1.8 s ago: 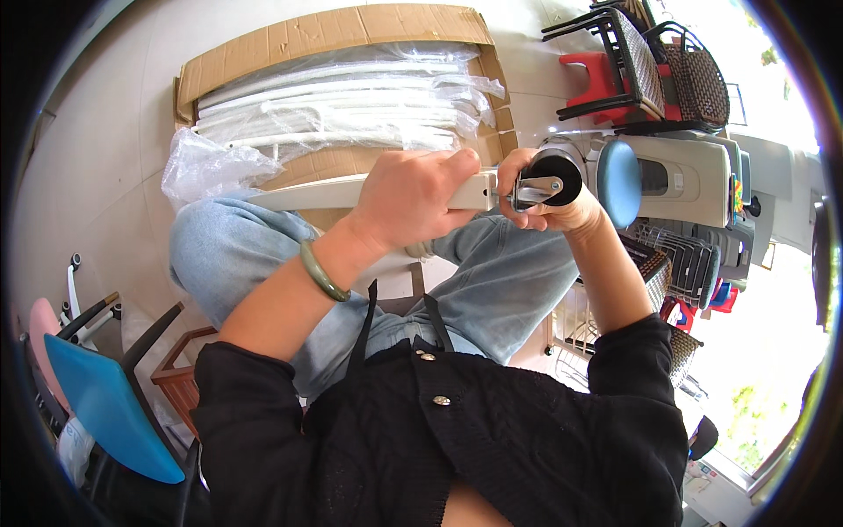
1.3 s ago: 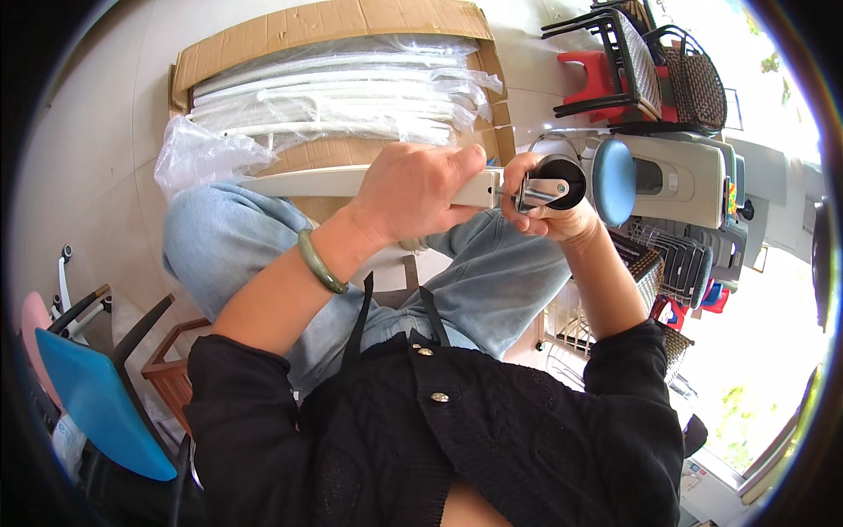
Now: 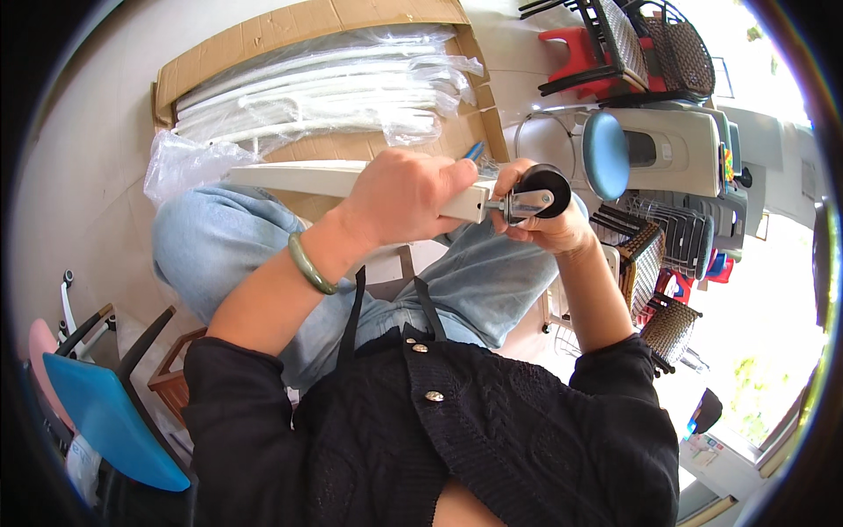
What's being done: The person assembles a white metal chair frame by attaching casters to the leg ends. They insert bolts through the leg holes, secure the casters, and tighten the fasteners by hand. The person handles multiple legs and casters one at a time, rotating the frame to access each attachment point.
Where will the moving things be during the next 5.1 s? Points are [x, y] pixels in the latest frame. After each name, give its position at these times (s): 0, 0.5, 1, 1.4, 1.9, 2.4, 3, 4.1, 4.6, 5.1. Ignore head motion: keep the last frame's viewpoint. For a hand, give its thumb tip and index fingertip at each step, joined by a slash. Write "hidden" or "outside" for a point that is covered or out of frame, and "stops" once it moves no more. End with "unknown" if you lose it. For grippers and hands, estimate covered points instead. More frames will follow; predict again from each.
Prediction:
white metal slatted frame: [340, 179] [307, 151] [319, 144] [325, 151] [339, 161] [338, 164] [352, 177] [354, 181] [347, 179] [341, 177]
black caster wheel with metal bracket: [536, 196] [516, 191] [531, 209] [537, 206] [542, 195] [540, 190] [551, 184] [541, 198] [538, 202] [506, 219]
left hand: [458, 214]/[463, 181] [443, 193]/[437, 153] [444, 193]/[447, 158] [450, 200]/[450, 169] [461, 205]/[456, 172] [463, 200]/[460, 166] [474, 196]/[471, 167] [471, 204]/[471, 178] [461, 208]/[466, 176] [459, 221]/[464, 186]
right hand: [518, 220]/[496, 188] [504, 179]/[477, 175] [520, 194]/[493, 186] [510, 196]/[495, 192] [526, 212]/[502, 185] [528, 207]/[499, 176] [540, 185]/[516, 171] [533, 203]/[502, 185] [591, 231]/[608, 200] [533, 230]/[534, 222]

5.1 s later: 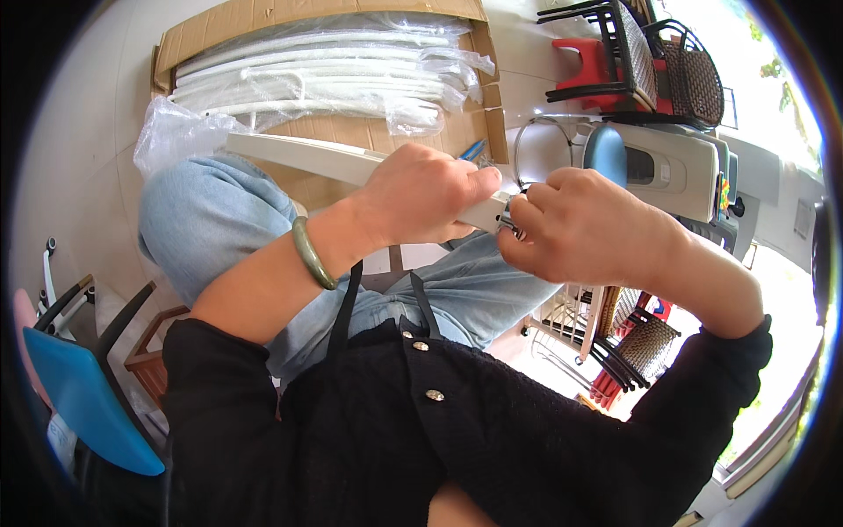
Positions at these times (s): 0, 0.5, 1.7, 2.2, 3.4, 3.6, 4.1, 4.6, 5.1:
white metal slatted frame: [348, 163] [339, 161] [339, 164] [343, 165] [422, 156] [404, 149] [426, 150] [412, 162] [442, 157]
black caster wheel with metal bracket: [516, 228] [527, 252] [550, 208] [540, 242] [494, 207] [470, 208] [463, 236] [476, 286] [435, 251]
left hand: [464, 223]/[476, 188] [457, 217]/[461, 186] [462, 218]/[468, 180] [461, 230]/[472, 193] [400, 192]/[397, 152] [391, 207]/[364, 150] [394, 238]/[351, 159] [409, 271]/[385, 190] [422, 282]/[434, 210]
right hand: [542, 241]/[544, 234] [522, 235]/[501, 229] [526, 221]/[499, 192] [516, 243]/[504, 205] [478, 193]/[461, 175] [458, 195]/[438, 176] [446, 205]/[432, 194] [454, 260]/[438, 247] [429, 224]/[422, 212]

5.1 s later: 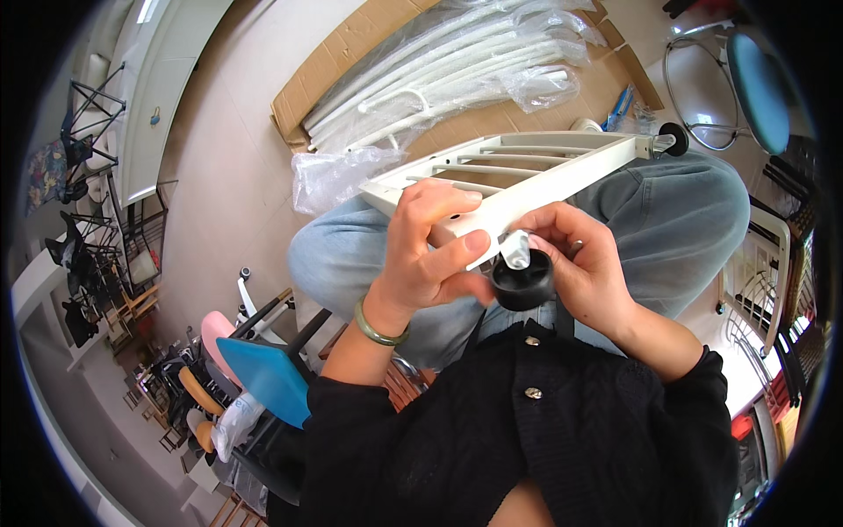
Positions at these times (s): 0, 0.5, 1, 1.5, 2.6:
black caster wheel with metal bracket: [522, 273] [513, 270] [525, 279] [522, 296] [538, 300]
left hand: [504, 308]/[493, 240] [499, 251]/[506, 264] [505, 267]/[509, 275] [516, 263]/[519, 253] [530, 264]/[535, 276]
right hand: [523, 238]/[515, 227] [579, 241]/[572, 223] [564, 256]/[556, 237] [565, 286]/[527, 240] [580, 280]/[555, 262]

